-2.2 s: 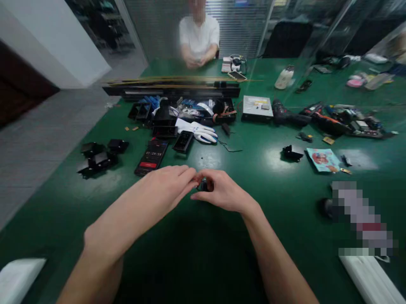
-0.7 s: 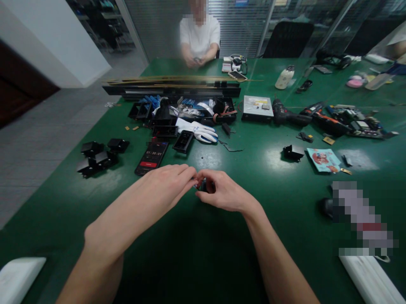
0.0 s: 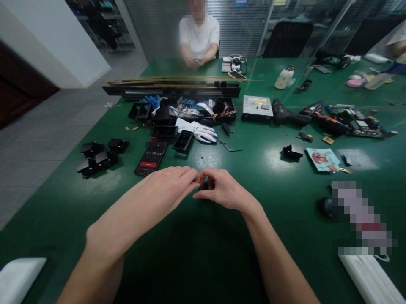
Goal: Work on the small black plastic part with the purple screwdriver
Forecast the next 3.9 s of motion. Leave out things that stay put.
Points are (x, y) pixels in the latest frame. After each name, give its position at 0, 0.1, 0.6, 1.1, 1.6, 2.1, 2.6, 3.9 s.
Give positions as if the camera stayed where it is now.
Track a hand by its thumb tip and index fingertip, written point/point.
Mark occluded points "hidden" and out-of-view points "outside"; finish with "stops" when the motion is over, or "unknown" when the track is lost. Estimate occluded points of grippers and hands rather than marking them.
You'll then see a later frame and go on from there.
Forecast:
small black plastic part: (206, 185) (207, 185) (205, 187) (207, 193) (207, 188) (207, 187) (207, 193) (207, 191)
right hand: (195, 196)/(197, 187) (195, 195)/(199, 188) (197, 195)/(195, 191) (200, 193)/(194, 197) (198, 194)/(201, 192) (196, 199)/(199, 190) (200, 193)/(195, 198) (198, 191)/(198, 193)

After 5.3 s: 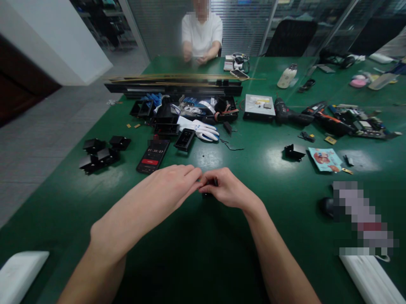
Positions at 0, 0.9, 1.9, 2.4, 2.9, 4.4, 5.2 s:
left hand: (196, 186)/(195, 189) (196, 188)/(196, 189) (199, 185)/(198, 184) (197, 185)/(196, 187) (197, 185)/(198, 186) (201, 182)/(186, 186) (198, 181)/(187, 187)

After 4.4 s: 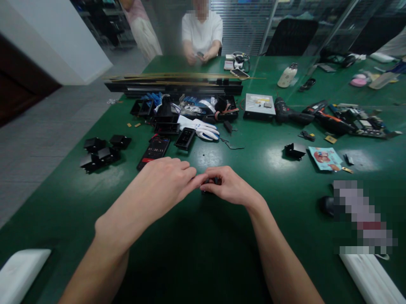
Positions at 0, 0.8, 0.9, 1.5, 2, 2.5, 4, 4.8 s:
left hand: (201, 180)/(187, 185) (198, 179)/(188, 185) (200, 179)/(187, 183) (198, 179)/(186, 185) (199, 177)/(183, 184) (202, 179)/(188, 180) (199, 183)/(197, 178) (198, 184)/(206, 177)

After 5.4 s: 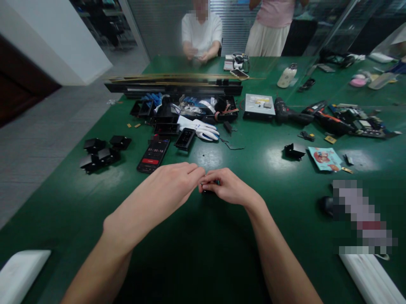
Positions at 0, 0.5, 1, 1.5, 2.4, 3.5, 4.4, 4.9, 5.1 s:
purple screwdriver: hidden hidden hidden hidden (216, 170) (250, 164) (237, 179) (233, 181) (233, 181)
left hand: (195, 182)/(200, 185) (203, 182)/(205, 182) (204, 178)/(203, 176) (210, 175)/(205, 169) (208, 194)/(207, 181) (204, 182)/(227, 166) (216, 189)/(209, 160) stops
right hand: (206, 186)/(200, 192) (207, 187)/(202, 192) (205, 186)/(200, 192) (200, 190)/(200, 188) (210, 179)/(204, 181) (239, 168)/(234, 166) (227, 182)/(221, 181) (223, 183)/(218, 183) (221, 184)/(219, 184)

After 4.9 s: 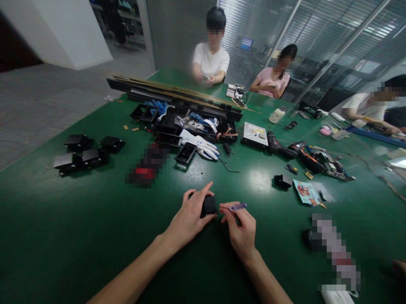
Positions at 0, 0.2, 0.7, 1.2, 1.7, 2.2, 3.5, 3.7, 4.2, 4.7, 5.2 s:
small black plastic part: (208, 206) (208, 207) (208, 209) (208, 210) (209, 210) (208, 214) (208, 222) (205, 221) (207, 223) (206, 219) (205, 218)
purple screwdriver: (235, 208) (235, 207) (232, 208) (232, 210) (232, 210) (230, 207) (229, 213) (226, 216) (228, 214) (227, 213) (223, 214)
left hand: (212, 213)/(213, 183) (213, 215)/(214, 185) (213, 217)/(217, 188) (212, 218)/(217, 188) (213, 218)/(217, 188) (212, 220)/(222, 197) (222, 221)/(231, 213) (222, 219)/(226, 218) (222, 221)/(229, 216) (222, 219)/(224, 215) (221, 217)/(219, 218)
right hand: (226, 209)/(220, 208) (223, 210)/(220, 209) (223, 212)/(216, 211) (222, 212)/(215, 212) (218, 213)/(221, 216) (222, 214)/(215, 214) (222, 217)/(220, 221) (220, 218)/(215, 221) (222, 215)/(219, 221) (219, 215)/(218, 219) (217, 217)/(218, 218)

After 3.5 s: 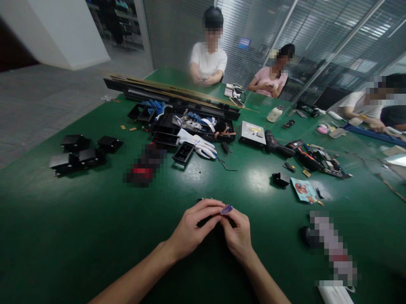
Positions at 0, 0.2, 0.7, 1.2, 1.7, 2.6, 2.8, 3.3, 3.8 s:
purple screwdriver: (226, 210) (223, 213) (225, 212) (224, 210) (220, 211) (229, 208) (225, 209) (228, 201) (229, 200)
left hand: (219, 218)/(228, 211) (219, 216)/(223, 215) (219, 219)/(226, 213) (219, 216)/(221, 213) (219, 215)/(217, 216) (219, 217)/(227, 211) (218, 215)/(223, 213) (217, 213)/(223, 208) (212, 209)/(223, 208)

